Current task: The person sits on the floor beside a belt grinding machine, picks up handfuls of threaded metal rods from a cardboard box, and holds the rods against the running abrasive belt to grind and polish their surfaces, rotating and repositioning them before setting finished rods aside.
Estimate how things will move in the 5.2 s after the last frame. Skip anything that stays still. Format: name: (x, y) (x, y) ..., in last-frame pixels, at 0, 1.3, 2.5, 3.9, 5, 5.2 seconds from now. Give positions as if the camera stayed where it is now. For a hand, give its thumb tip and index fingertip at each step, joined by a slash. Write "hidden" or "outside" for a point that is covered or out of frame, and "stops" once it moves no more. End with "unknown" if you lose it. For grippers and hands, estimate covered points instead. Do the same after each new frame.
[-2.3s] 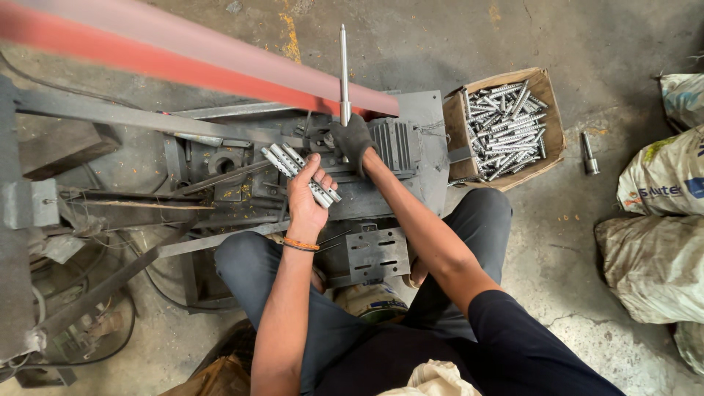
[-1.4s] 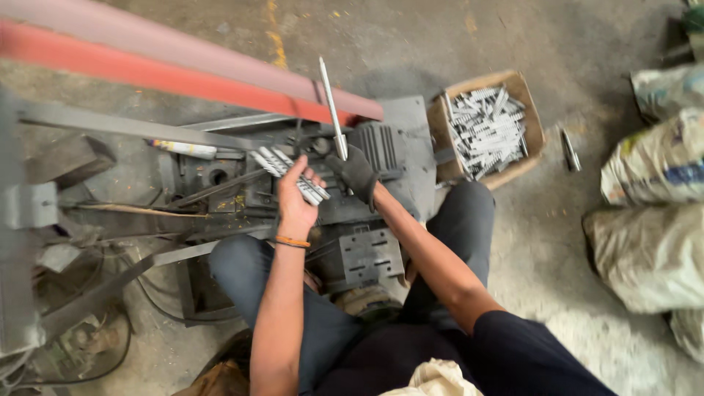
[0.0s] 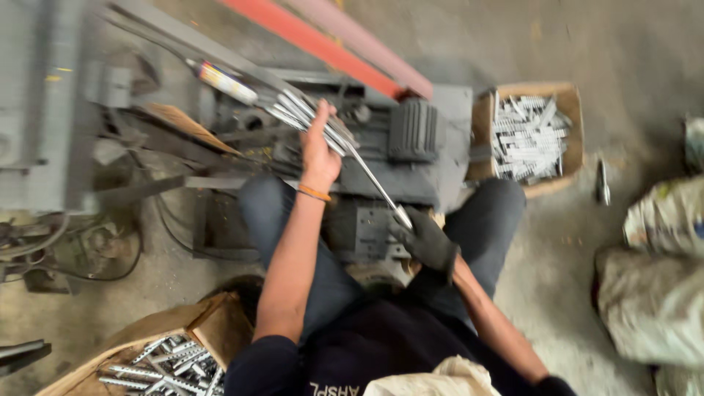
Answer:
steel mandrel rod with handle: (382, 190) (391, 147) (386, 99) (382, 102) (379, 90) (381, 87)
bunch of perforated metal tubes: (309, 121) (354, 132) (352, 134) (351, 137) (348, 123) (348, 122)
left hand: (320, 103)/(326, 110) (379, 131)/(378, 130) (376, 129)/(374, 130) (376, 137)/(372, 139) (373, 124)/(370, 127) (372, 122)/(371, 125)
right hand: (388, 227)/(390, 219) (383, 190)/(389, 197) (369, 133)/(369, 143) (362, 141)/(363, 150) (359, 131)/(360, 143) (359, 127)/(360, 139)

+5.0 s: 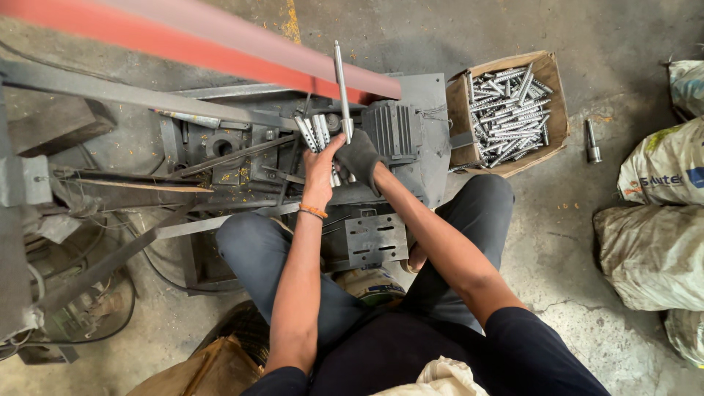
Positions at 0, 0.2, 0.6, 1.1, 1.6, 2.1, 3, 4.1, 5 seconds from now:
steel mandrel rod with handle: (343, 99) (344, 96) (347, 88) (344, 76) (341, 64) (342, 62) (335, 61) (345, 97) (324, 107)
bunch of perforated metal tubes: (317, 141) (317, 139) (309, 139) (298, 146) (295, 151) (293, 153) (291, 155) (284, 152) (308, 141)
left hand: (343, 137)/(341, 140) (342, 135)/(341, 137) (331, 132)/(328, 136) (320, 131)/(317, 135) (316, 136)/(314, 143) (313, 137)/(312, 144) (311, 139)/(306, 150) (302, 134)/(300, 142) (305, 142)/(299, 109)
right hand: (331, 146)/(334, 158) (330, 142)/(333, 154) (331, 128)/(333, 133) (334, 117)/(339, 125) (327, 102)/(334, 120) (328, 105)/(332, 116) (320, 107)/(321, 118) (340, 154)/(340, 157) (340, 165)/(351, 170)

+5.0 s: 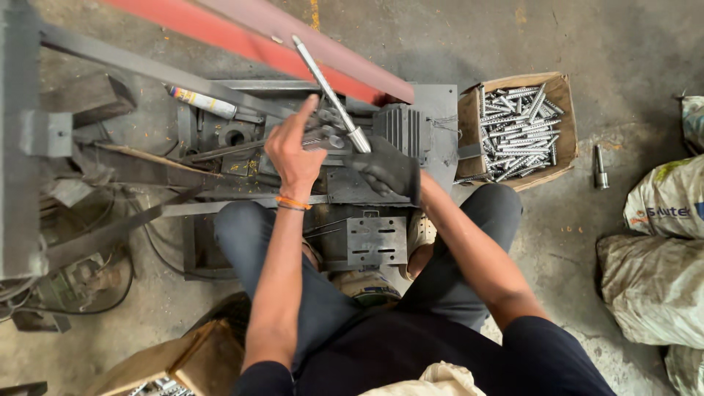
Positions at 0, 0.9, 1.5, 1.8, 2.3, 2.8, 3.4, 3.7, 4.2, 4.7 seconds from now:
steel mandrel rod with handle: (336, 101) (379, 180) (383, 144) (368, 107) (359, 108) (350, 95) (341, 65) (337, 47) (331, 79) (481, 154)
bunch of perforated metal tubes: (317, 132) (277, 125) (343, 130) (296, 136) (292, 136) (292, 136) (290, 138) (289, 138) stops
left hand: (315, 133)/(312, 100) (276, 97)/(298, 102) (372, 131)/(371, 130) (321, 121)/(319, 126) (314, 118)/(314, 125) (311, 116)/(311, 127) (310, 118)/(310, 128) (311, 119)/(309, 130) (289, 116)/(298, 131) (286, 122)/(293, 126)
right hand: (346, 159)/(357, 165) (412, 228)/(404, 246) (381, 192)/(388, 204) (353, 146)/(362, 154) (347, 151)/(354, 160) (335, 138)/(342, 152) (320, 107)/(327, 119) (322, 83)/(338, 105) (326, 125)/(349, 144) (470, 150)/(476, 140)

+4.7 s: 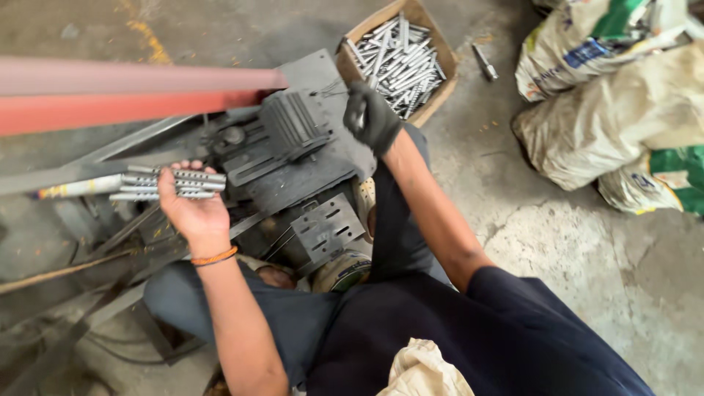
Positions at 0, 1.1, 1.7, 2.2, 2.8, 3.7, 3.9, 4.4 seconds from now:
steel mandrel rod with handle: (363, 108) (297, 195) (250, 126) (239, 120) (237, 121) (220, 113) (218, 109) (212, 98)
bunch of perforated metal tubes: (171, 184) (151, 180) (197, 170) (188, 180) stops
left hand: (163, 171)/(175, 170) (168, 153)/(175, 159) (217, 149)/(217, 161) (193, 154)/(203, 169) (199, 152)/(207, 167) stops
right hand: (351, 108)/(352, 97) (331, 224)/(339, 226) (264, 168)/(275, 171) (253, 163)/(264, 168) (250, 165)/(262, 172) (230, 157)/(245, 168) (229, 153)/(245, 167) (218, 142)/(233, 151)

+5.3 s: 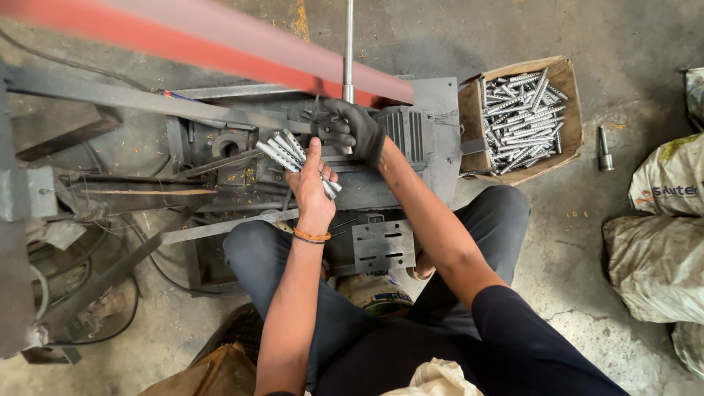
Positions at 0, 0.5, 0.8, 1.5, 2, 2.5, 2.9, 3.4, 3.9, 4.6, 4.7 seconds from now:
steel mandrel rod with handle: (349, 64) (355, 64) (352, 63) (359, 75) (345, 110) (337, 111) (345, 161) (400, 190) (376, 197) (371, 116) (369, 111)
bunch of perforated metal tubes: (296, 162) (295, 162) (295, 162) (295, 161) (294, 159) (278, 142) (328, 158) (283, 146) (297, 153) (310, 160) (310, 158)
left hand: (315, 141)/(313, 154) (315, 142)/(312, 155) (314, 143)/(312, 155) (314, 140)/(309, 160) (312, 137)/(310, 159) (304, 128)/(294, 135) (328, 148)/(324, 126) (302, 134)/(308, 130) (282, 133)/(303, 134) (333, 141)/(331, 148) (334, 140)/(330, 149)
right hand: (333, 103)/(339, 118) (336, 105)/(334, 117) (332, 107)/(325, 118) (336, 122)/(340, 132) (341, 175)/(341, 173) (350, 182)/(340, 176) (360, 206)/(376, 212) (431, 234)/(426, 251) (411, 238)/(410, 256) (361, 158)/(371, 166) (356, 152)/(365, 159)

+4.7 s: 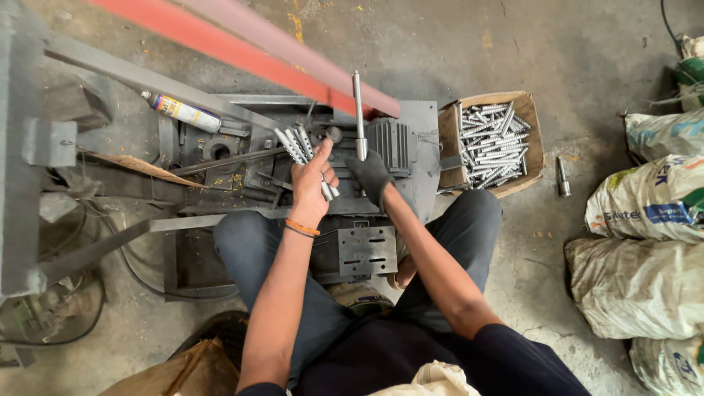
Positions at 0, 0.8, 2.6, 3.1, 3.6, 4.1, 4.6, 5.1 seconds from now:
steel mandrel rod with handle: (360, 121) (343, 106) (469, 154) (362, 202) (368, 160) (361, 127) (357, 126) (355, 123)
bunch of perforated metal tubes: (305, 157) (293, 158) (278, 148) (284, 146) (343, 154) (297, 157) (296, 158) (301, 163)
left hand: (328, 141)/(323, 150) (312, 136)/(307, 151) (277, 137)/(286, 131) (279, 133)/(290, 126) (353, 151)/(360, 147) (309, 137)/(317, 148) (310, 135)/(317, 163) (305, 137)/(313, 161)
right hand: (346, 158)/(354, 165) (329, 145)/(329, 157) (450, 187)/(445, 185) (381, 241)/(381, 247) (365, 207)/(371, 216) (350, 165)/(357, 174) (345, 166)/(350, 173) (344, 165)/(348, 173)

